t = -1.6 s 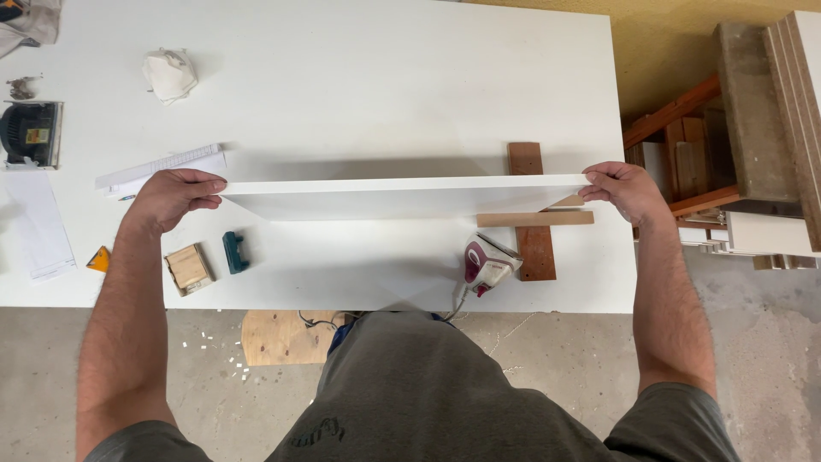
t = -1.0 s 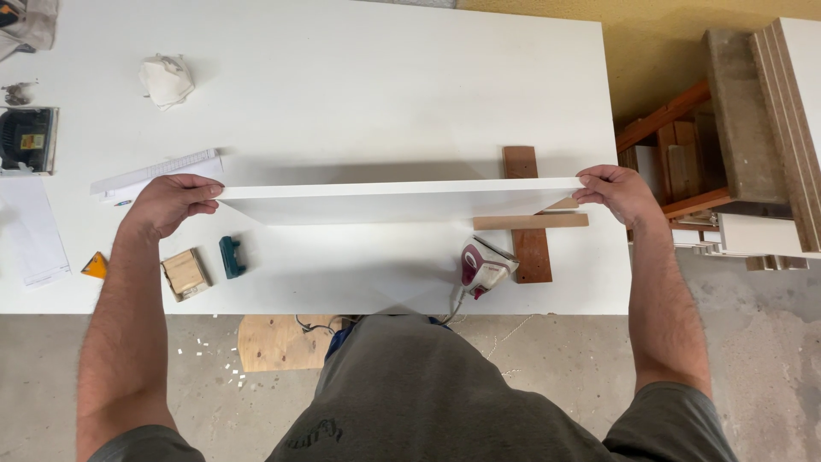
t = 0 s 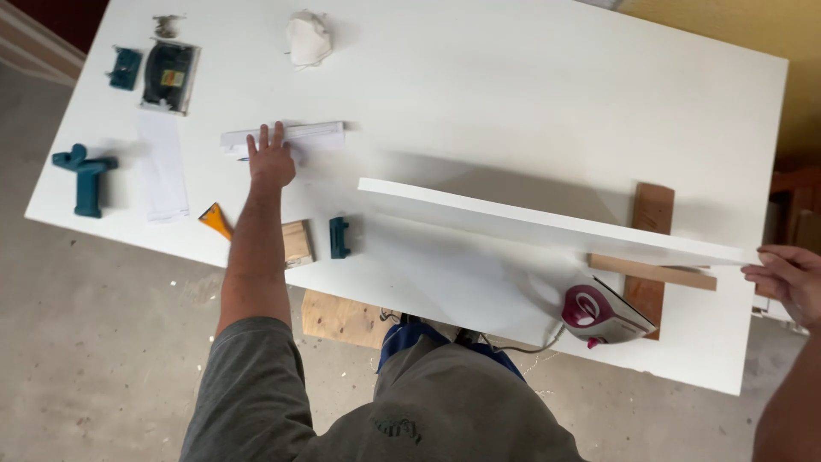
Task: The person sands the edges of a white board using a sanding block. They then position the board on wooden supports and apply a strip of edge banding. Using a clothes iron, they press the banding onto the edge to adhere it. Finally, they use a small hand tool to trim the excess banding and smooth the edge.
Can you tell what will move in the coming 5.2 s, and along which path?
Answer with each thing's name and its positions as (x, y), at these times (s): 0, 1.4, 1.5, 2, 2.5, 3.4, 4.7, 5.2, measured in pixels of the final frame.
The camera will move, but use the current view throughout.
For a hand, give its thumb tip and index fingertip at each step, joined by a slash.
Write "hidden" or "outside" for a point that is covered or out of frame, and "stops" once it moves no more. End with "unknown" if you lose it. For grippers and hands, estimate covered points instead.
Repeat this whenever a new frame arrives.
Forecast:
folded printed paper sheet: (285, 139) (587, 220) (592, 219) (638, 226) (646, 225) (649, 230) (659, 229) (656, 231)
white and magenta clothes iron: (603, 313) (603, 313) (603, 313) (603, 313) (603, 313) (603, 313) outside (818, 267)
left hand: (285, 159)/(286, 147) (625, 238)/(636, 231) (630, 236)/(640, 231) (673, 244)/(686, 245) (651, 239)/(665, 237) (661, 243)/(666, 242) (671, 239)/(673, 238) (671, 240)/(671, 240)
right hand: (764, 253)/(757, 247) (760, 252)/(755, 245) (758, 252)/(759, 245) (776, 257)/(768, 250) (734, 254)/(743, 253) (726, 258)/(735, 252) outside (818, 245)/outside

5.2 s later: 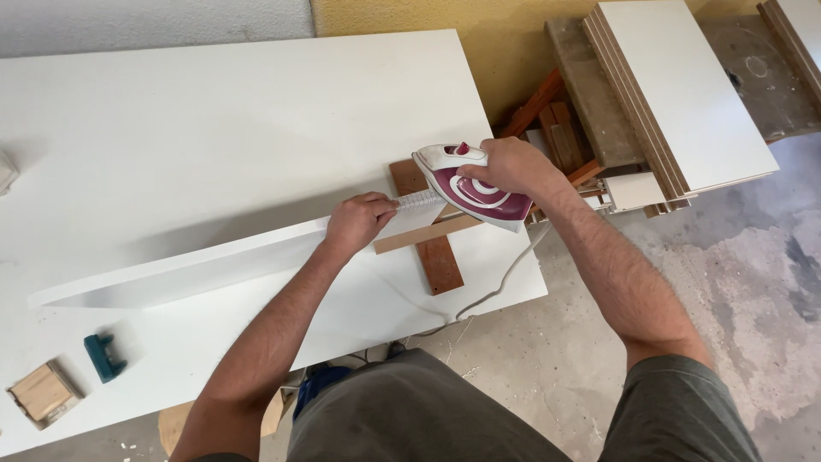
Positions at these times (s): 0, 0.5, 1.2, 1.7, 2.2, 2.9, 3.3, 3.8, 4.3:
folded printed paper sheet: (404, 205) (400, 207) (384, 218) stops
white and magenta clothes iron: (472, 186) (460, 187) (420, 199) (363, 213) (369, 208) (471, 187) (466, 189) (408, 202) (363, 213)
left hand: (393, 212)/(393, 212) (391, 213)/(389, 213) (308, 237)/(310, 234) (295, 240)/(294, 237) (294, 239)/(293, 236) (290, 239)/(291, 234) stops
right hand: (460, 171)/(485, 163) (449, 176)/(475, 168) (408, 192)/(434, 181) (346, 205)/(374, 189) (357, 203)/(382, 183) (460, 178)/(484, 167) (454, 178)/(477, 168) (395, 194)/(421, 180) (348, 205)/(374, 187)

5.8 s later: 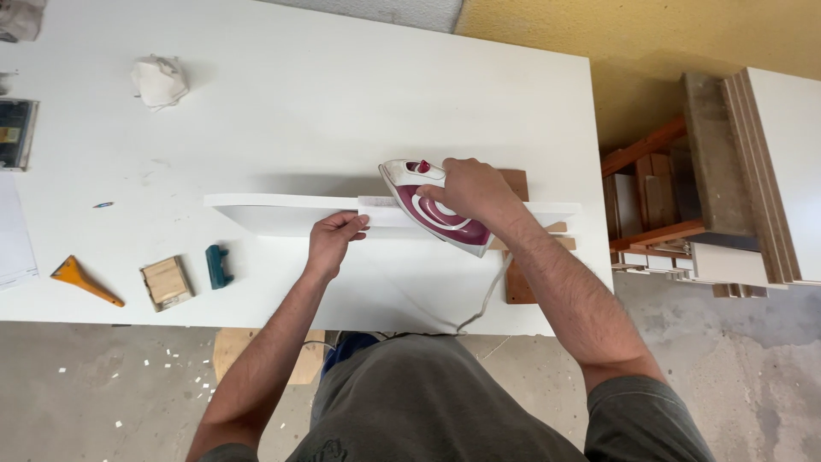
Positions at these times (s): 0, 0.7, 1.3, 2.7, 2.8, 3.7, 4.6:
folded printed paper sheet: (430, 213) (410, 213) (410, 213) (410, 213) (410, 213) (410, 213) (373, 213)
white and magenta clothes iron: (435, 205) (382, 202) (459, 202) (464, 203) (469, 203) (427, 203) (418, 204)
left hand: (366, 219)/(366, 218) (301, 210)/(304, 207) (301, 209)/(304, 204) (298, 210)/(301, 204) (297, 210)/(300, 205) (297, 210)/(301, 205) (316, 219)/(317, 224)
right hand: (425, 192)/(450, 181) (369, 189)/(399, 179) (448, 189)/(476, 182) (452, 190)/(481, 183) (459, 192)/(485, 185) (413, 194)/(442, 182) (405, 191)/(432, 180)

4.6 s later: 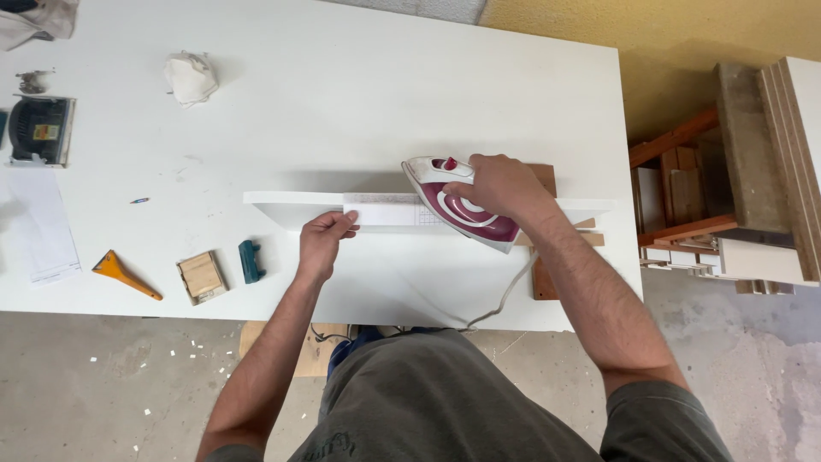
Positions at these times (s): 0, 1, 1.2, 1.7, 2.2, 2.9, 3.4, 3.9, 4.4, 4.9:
folded printed paper sheet: (416, 210) (359, 209) (359, 209) (359, 209) (359, 209) (359, 209) (347, 209) (315, 209) (304, 224) (292, 223)
white and magenta clothes iron: (462, 201) (361, 198) (331, 196) (390, 196) (362, 199) (404, 199) (387, 200) (343, 197) (273, 199) (267, 198)
left hand: (354, 215)/(354, 220) (275, 195)/(249, 194) (275, 195)/(250, 195) (275, 195)/(250, 195) (275, 195)/(250, 197) (274, 197)/(279, 216) (281, 206)/(283, 210) (238, 210)/(253, 215) (229, 217)/(250, 208) (220, 216)/(248, 204)
right hand: (450, 189)/(475, 177) (340, 183)/(371, 169) (308, 178)/(340, 166) (370, 182)/(402, 164) (339, 178)/(368, 169) (387, 180)/(416, 168) (371, 179)/(397, 170) (322, 176)/(351, 166) (248, 180)/(277, 168) (239, 179)/(268, 166)

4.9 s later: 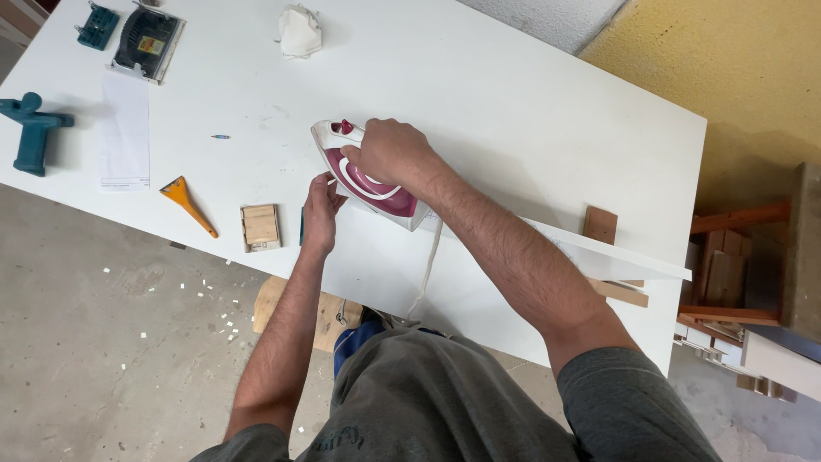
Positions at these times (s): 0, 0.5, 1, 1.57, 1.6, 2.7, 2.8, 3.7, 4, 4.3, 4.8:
folded printed paper sheet: (390, 204) (389, 204) (407, 196) (400, 198) (400, 198) (437, 211) (455, 216) (623, 267) (642, 272) (581, 219) (282, 54)
white and magenta clothes iron: (368, 172) (371, 173) (452, 196) (399, 182) (392, 179) (470, 206) (491, 214) (704, 277) (746, 294) (760, 320) (663, 359)
left hand: (319, 177)/(342, 172) (316, 178)/(337, 171) (350, 164)/(328, 165) (308, 166)/(334, 170) (307, 167)/(334, 170) (383, 196)/(382, 205) (403, 202)/(402, 212) (598, 257)/(594, 267) (625, 266)/(620, 275) (583, 208)/(581, 211) (241, 93)/(243, 110)
right hand: (352, 147)/(377, 141) (356, 148)/(378, 143) (440, 175)/(466, 169) (386, 159)/(409, 155) (380, 158)/(403, 153) (460, 184)/(481, 178) (481, 195)/(504, 188) (695, 265)/(711, 261) (743, 281)/(755, 284) (730, 341)/(751, 346) (643, 369)/(651, 382)

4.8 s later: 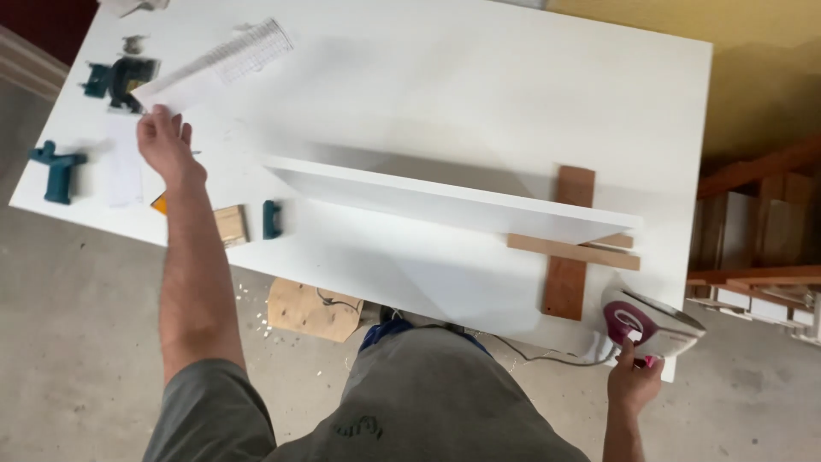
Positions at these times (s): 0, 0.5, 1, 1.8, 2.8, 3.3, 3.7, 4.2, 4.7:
folded printed paper sheet: (214, 69) (244, 133) stops
small wooden sanding block: (228, 225) (228, 225) (207, 203) (623, 223) (487, 190) (308, 168) (252, 158) (354, 183) (540, 213)
left hand: (155, 109)/(161, 122) (210, 191)/(201, 186) (219, 209)/(197, 189) (276, 195)/(255, 173) (308, 179)/(291, 164) (309, 182)/(284, 168) (306, 180)/(286, 171) (316, 181)/(290, 167) (308, 180)/(296, 175)
right hand: (629, 340)/(643, 354) (616, 362)/(616, 368) (418, 289)/(422, 285) (608, 244)/(609, 209) (475, 216)/(488, 182) (299, 191)/(319, 151) (255, 180)/(262, 144) (357, 204)/(359, 169) (532, 234)/(543, 201)

